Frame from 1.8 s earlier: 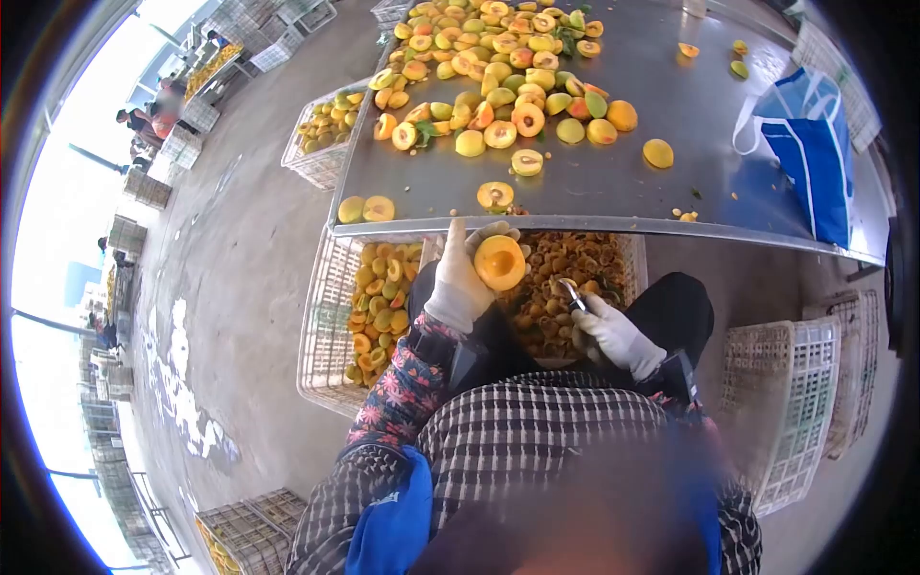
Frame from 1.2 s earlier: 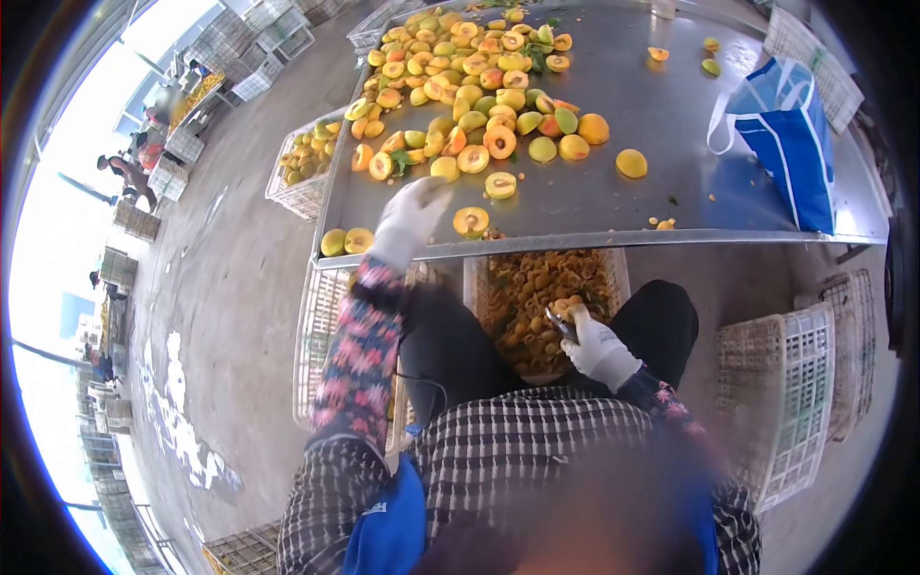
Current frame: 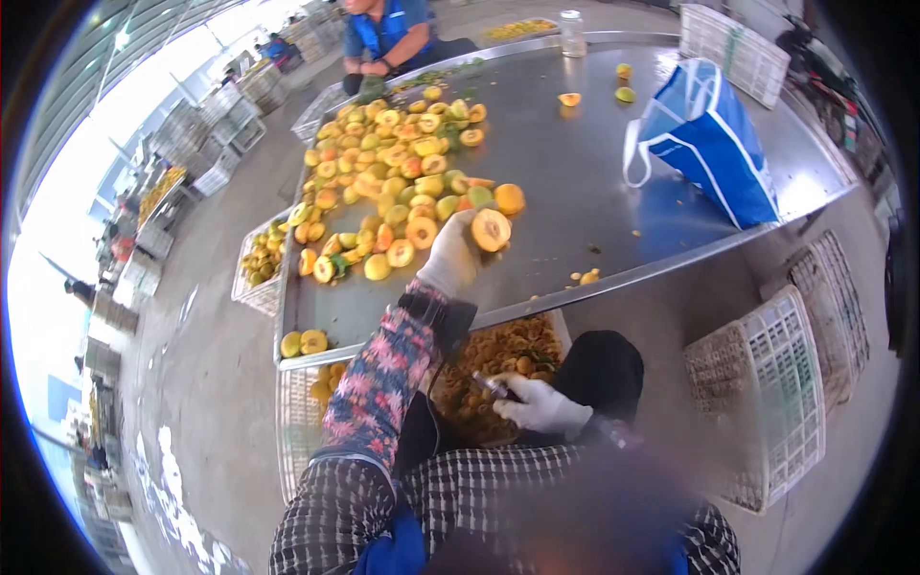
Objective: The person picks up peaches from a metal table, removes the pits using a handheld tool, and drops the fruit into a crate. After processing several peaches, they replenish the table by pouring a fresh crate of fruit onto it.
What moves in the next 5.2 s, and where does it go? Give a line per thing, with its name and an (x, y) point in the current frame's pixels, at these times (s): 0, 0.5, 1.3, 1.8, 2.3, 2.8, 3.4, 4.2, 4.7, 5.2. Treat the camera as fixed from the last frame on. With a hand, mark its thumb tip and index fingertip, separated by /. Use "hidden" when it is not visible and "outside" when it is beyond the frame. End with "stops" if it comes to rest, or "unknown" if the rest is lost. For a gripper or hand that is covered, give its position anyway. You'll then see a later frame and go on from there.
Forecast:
metal pitting tool: (493, 385) (437, 326) (447, 329) (437, 347) (441, 354) (445, 361) (439, 364) (486, 406) (484, 401) (482, 396)
yellow peach half: (490, 230) (428, 311) (424, 321) (426, 329) (434, 318) (432, 334) (439, 339) hidden hidden hidden
orange peach half: (489, 223) (489, 223) (489, 223) (489, 223) (489, 223) (489, 223) (489, 223) (489, 223) (463, 235) (426, 253)
left hand: (475, 208)/(495, 207) (380, 290)/(426, 281) (391, 323)/(418, 290) (384, 305)/(409, 299) (393, 306)/(417, 303) (402, 321)/(421, 320) (410, 309)/(434, 324) (348, 341)/(336, 327) (497, 226)/(496, 215) (407, 249)/(423, 244)
right hand: (499, 406)/(496, 389) (449, 349)/(452, 326) (451, 354)/(457, 332) (446, 369)/(448, 340) (449, 372)/(443, 342) (443, 379)/(436, 349) (440, 374)/(438, 388) (492, 419)/(487, 398) (494, 415)/(481, 393) (490, 410)/(490, 404)

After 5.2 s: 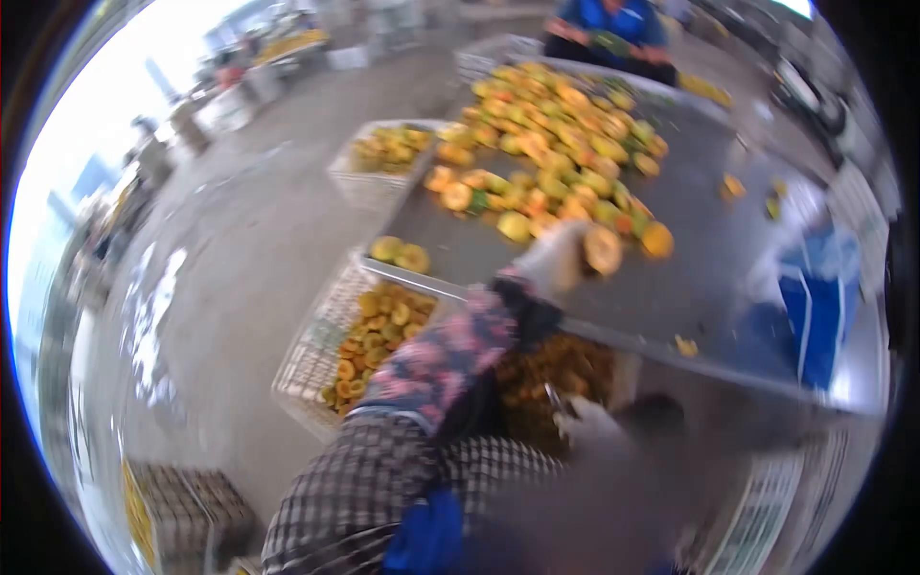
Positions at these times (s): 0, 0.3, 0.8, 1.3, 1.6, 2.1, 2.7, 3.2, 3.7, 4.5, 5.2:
metal pitting tool: (558, 401) (586, 340) (574, 335) (567, 331) (572, 348) (575, 350) (571, 355) (569, 365) (560, 402) (574, 388) (602, 321)
orange peach half: (602, 250) (560, 292) (570, 313) (566, 307) (565, 326) (568, 332) (568, 337) (566, 335) hidden hidden hidden
yellow-green peach half: (607, 239) (607, 239) (607, 239) (607, 239) (607, 239) (607, 239) (607, 239) (607, 239) (607, 239) (607, 238) (586, 307)
left hand: (590, 236)/(604, 240) (543, 256)/(573, 259) (550, 277)/(579, 283) (546, 277)/(573, 287) (559, 282)/(580, 296) (558, 277)/(591, 304) (559, 280)/(577, 317) (560, 282)/(574, 311) (447, 277)/(442, 254) (612, 219)/(620, 226) (576, 284)/(602, 272)
right hand: (559, 417)/(559, 412) (578, 366)/(589, 347) (567, 359)/(584, 341) (564, 357)/(575, 329) (569, 362)/(580, 341) (571, 369)/(575, 344) (566, 367)/(556, 370) (564, 382)/(553, 396) (560, 418)/(565, 422) (575, 405)/(575, 410) (591, 336)/(603, 324)

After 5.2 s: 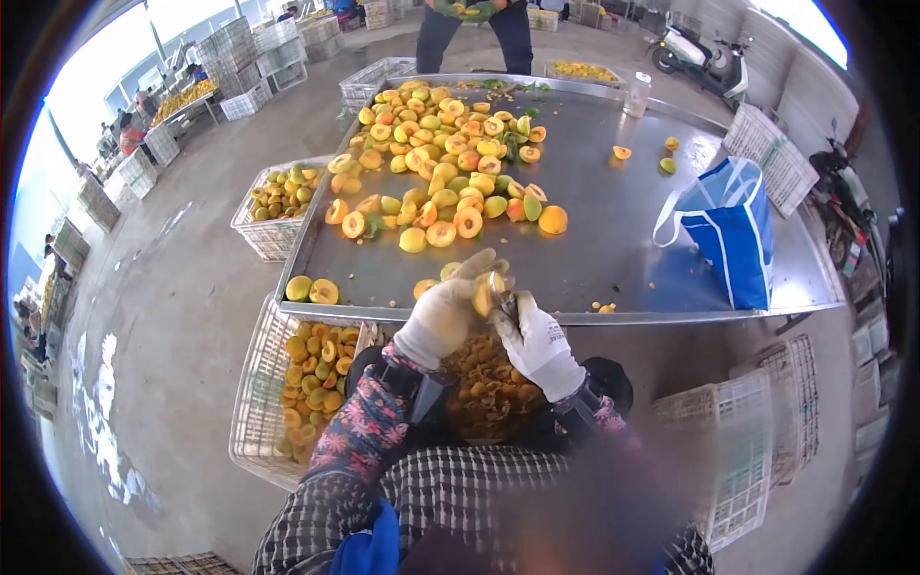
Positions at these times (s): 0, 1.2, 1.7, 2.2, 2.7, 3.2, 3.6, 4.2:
metal pitting tool: (506, 302) (480, 339) (483, 348) (486, 345) (489, 349) (498, 395) (497, 396) (496, 403)
yellow-green peach half: (487, 293) (466, 318) (471, 328) (476, 326) (481, 328) hidden hidden hidden
left hand: (471, 274)/(495, 258) (452, 273)/(473, 287) (474, 285)/(486, 316) (468, 280)/(487, 310) (482, 283)/(489, 312) (340, 297)/(335, 296) (460, 273)/(443, 262) (425, 280)/(411, 265)
right hand: (499, 318)/(509, 305) (478, 358)/(487, 322) (481, 366)/(484, 332) (486, 355)/(477, 370) (492, 360)/(482, 382) (504, 412)/(503, 389) (502, 410)/(502, 385) (496, 417)/(502, 401)

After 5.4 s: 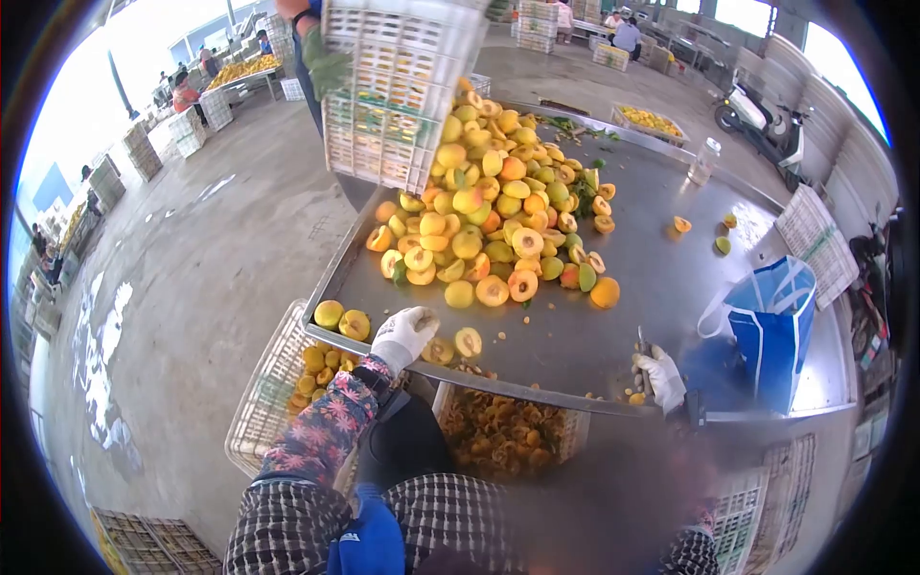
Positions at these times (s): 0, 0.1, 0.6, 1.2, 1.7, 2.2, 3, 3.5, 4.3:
metal pitting tool: (641, 346) (640, 349) (639, 352) (641, 353) (654, 345) (640, 354) (650, 348) (654, 355) (670, 347)
pile of peach halves: (492, 208) (492, 208) (492, 208) (492, 208) (492, 208) (492, 208) (542, 219) (548, 241) (554, 237)
left hand: (434, 325)/(429, 317) (434, 325)/(431, 318) (436, 325)/(432, 320) (437, 324)/(432, 320) (438, 327)/(435, 321) (536, 236)/(534, 223) (588, 184)/(573, 166) (589, 268)/(582, 261) (655, 224)/(646, 208)
right hand: (637, 356)/(637, 352) (635, 359)/(635, 356) (635, 360)/(634, 356) (635, 359)/(634, 358) (641, 359)/(647, 351) (635, 369)/(642, 355) (645, 362)/(650, 354) (647, 368)/(652, 357) (662, 364)/(668, 350)

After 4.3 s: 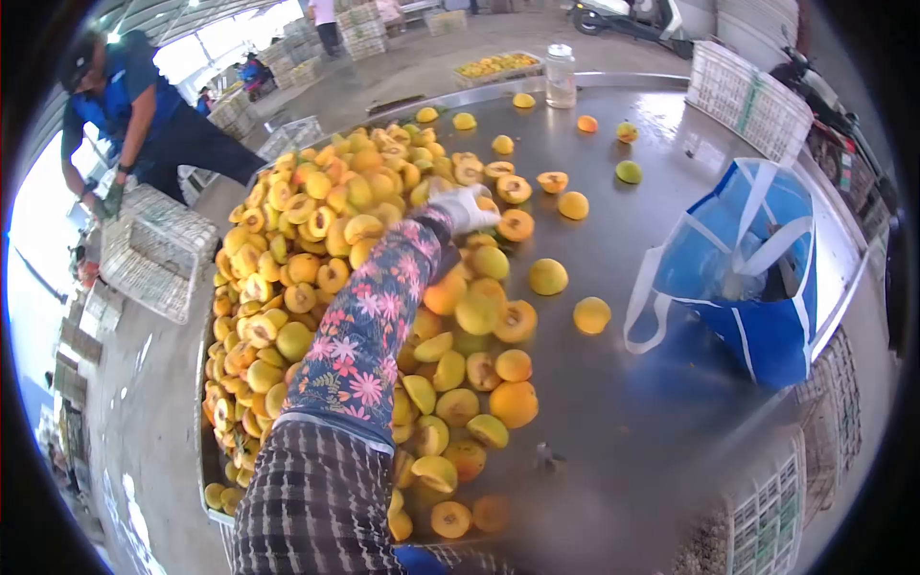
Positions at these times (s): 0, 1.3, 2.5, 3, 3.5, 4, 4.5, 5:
metal pitting tool: (548, 459) hidden (543, 476) (559, 497) outside outside stops
yellow peach half: hidden hidden hidden hidden (412, 537) outside outside outside
pile of peach halves: (374, 309) (362, 286) (371, 344) (297, 409) (293, 444) stops
left hand: (498, 218)/(483, 196) (340, 212)/(334, 176) (298, 351)/(300, 320) (392, 496)/(405, 464) (407, 549)/(412, 514) (260, 574)/(292, 556) outside/(297, 572) outside
right hand: (534, 496)/(546, 465) (529, 501)/(540, 481) (526, 499)/(541, 472) (540, 517)/(542, 503) outside outside outside outside

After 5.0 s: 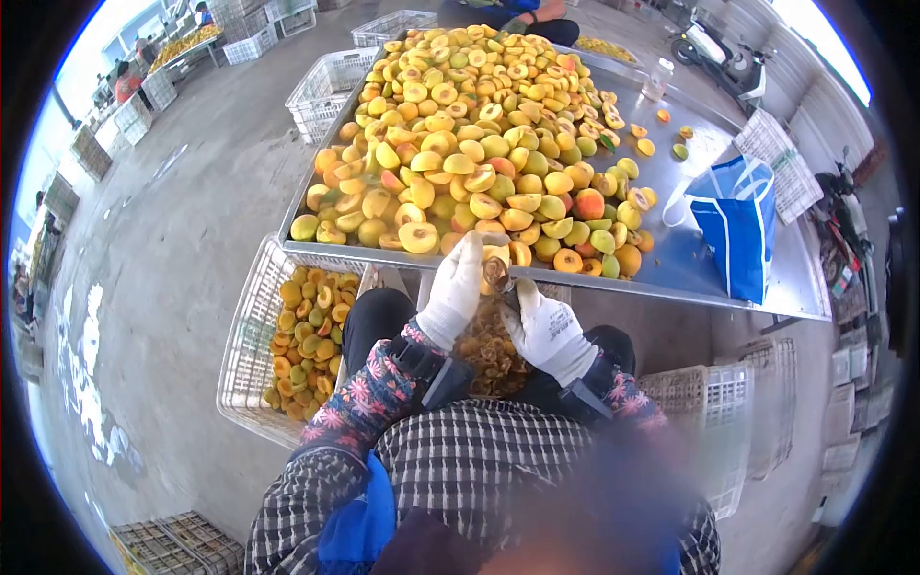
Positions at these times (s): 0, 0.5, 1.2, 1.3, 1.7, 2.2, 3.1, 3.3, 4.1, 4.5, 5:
metal pitting tool: (502, 280) (502, 306) (493, 314) (491, 308) (480, 316) (470, 318) (482, 313) (495, 317) (516, 316) (502, 323) (520, 296)
yellow peach half: (493, 267) (488, 283) (487, 292) (479, 288) (468, 293) (467, 297) (477, 297) (488, 303) (368, 292) hidden hidden
yellow peach half: (418, 237) (418, 237) (418, 237) (418, 237) (418, 237) (418, 237) (418, 237) (418, 237) (418, 237) (418, 237) (460, 239)
left hand: (474, 234)/(504, 241) (477, 248)/(498, 270) (456, 234)/(499, 273) (445, 235)/(493, 266) (441, 237)/(477, 275) (455, 241)/(473, 279) (481, 247)/(490, 280) (494, 256)/(501, 288) (375, 266)/(378, 269) (383, 249)/(364, 229) (464, 233)/(457, 213)
right hand: (507, 313)/(516, 279) (505, 328)/(511, 302) (493, 339)/(498, 325) (492, 334)/(492, 326) (479, 335)/(484, 321) (472, 333)/(462, 324) (487, 329)/(478, 341) (503, 330)/(493, 352) (522, 335)/(511, 343) (506, 340)/(500, 345) (516, 320)/(514, 314)

